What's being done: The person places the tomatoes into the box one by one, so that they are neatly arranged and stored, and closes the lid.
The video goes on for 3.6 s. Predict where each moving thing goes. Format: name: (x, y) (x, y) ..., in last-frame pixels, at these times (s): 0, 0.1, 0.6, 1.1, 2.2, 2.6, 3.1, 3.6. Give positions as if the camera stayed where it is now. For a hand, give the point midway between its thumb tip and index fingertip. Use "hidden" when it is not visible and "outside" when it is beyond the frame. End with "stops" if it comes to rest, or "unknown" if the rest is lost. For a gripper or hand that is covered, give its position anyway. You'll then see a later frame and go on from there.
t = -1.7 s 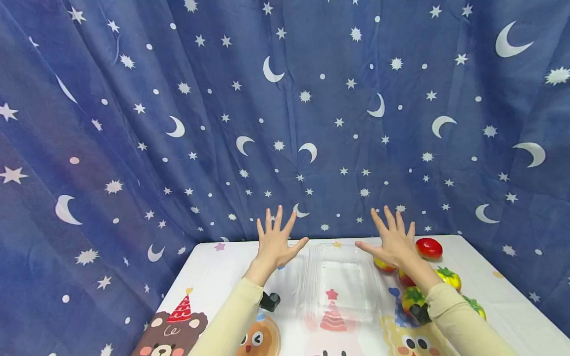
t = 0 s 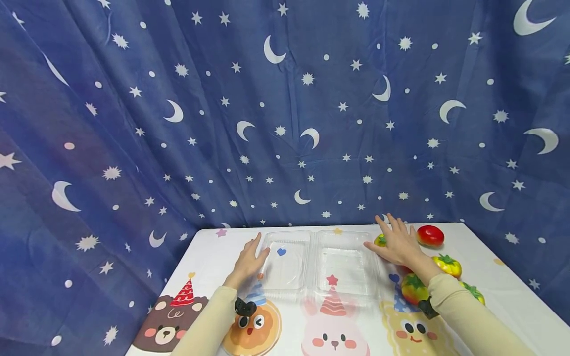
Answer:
yellow-red tomato: (382, 243) (382, 243) (382, 243) (383, 245) (382, 233) (366, 216) (336, 223) (323, 239)
left hand: (263, 241) (263, 241) (261, 246) (255, 253) stops
right hand: (370, 230) (370, 231) (378, 231) (388, 234) (383, 226) (366, 212) (337, 219) (326, 234)

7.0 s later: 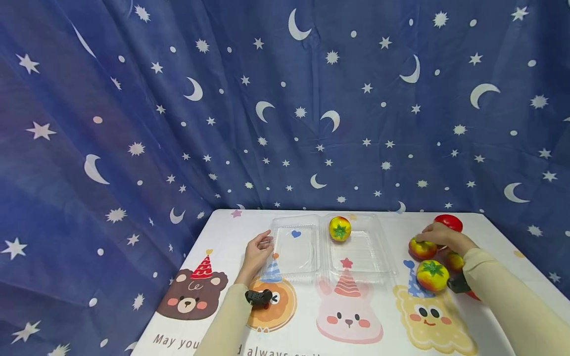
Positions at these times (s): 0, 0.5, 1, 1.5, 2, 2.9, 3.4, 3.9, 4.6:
yellow-red tomato: hidden (420, 245) (415, 236) (407, 226) (395, 220) (382, 217) (372, 219) (366, 226) (363, 231)

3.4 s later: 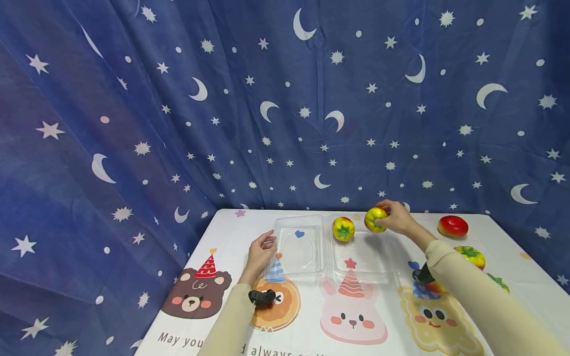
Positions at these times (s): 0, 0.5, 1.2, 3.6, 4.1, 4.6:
yellow-red tomato: (377, 220) (370, 226) stops
right hand: (375, 214) (368, 221) (367, 226) (476, 245) unknown

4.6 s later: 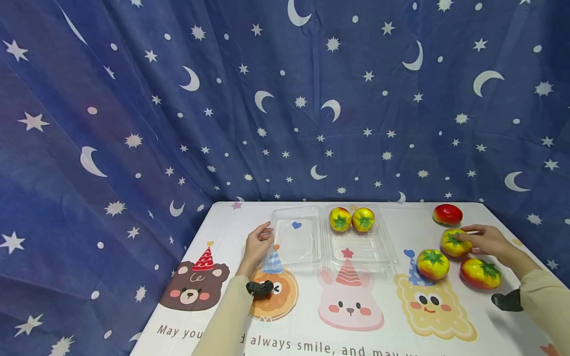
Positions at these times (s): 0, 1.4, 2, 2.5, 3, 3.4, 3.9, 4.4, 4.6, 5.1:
yellow-red tomato: hidden (383, 216) (356, 220) (344, 229) (343, 234) stops

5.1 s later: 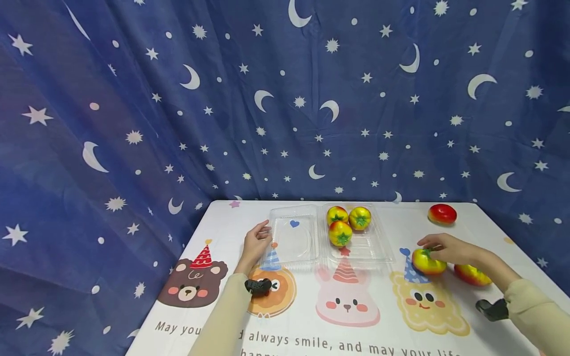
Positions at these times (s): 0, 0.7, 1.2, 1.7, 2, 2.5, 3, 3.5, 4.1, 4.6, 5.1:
yellow-red tomato: (428, 262) (427, 263) (427, 265) (413, 246) (402, 234) (378, 222) (366, 228) (366, 231) stops
right hand: (422, 253) (422, 256) (419, 258) (406, 243) (398, 230) (378, 218) (365, 222) (365, 226) (365, 229) (370, 226) (421, 217)

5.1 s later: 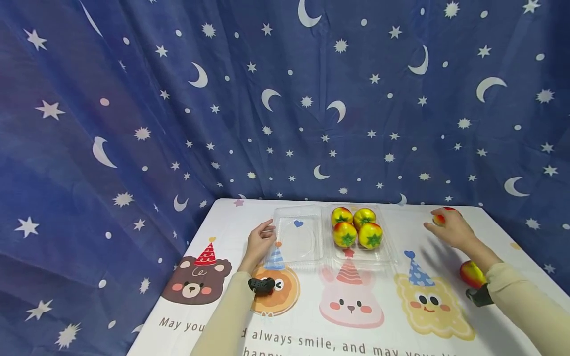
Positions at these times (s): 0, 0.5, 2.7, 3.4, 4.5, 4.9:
red and yellow tomato: (446, 217) (446, 216) (445, 229) (443, 232) (399, 211) (389, 211)
right hand: (427, 219) (448, 220) (451, 222) (450, 227) (401, 205) (391, 206)

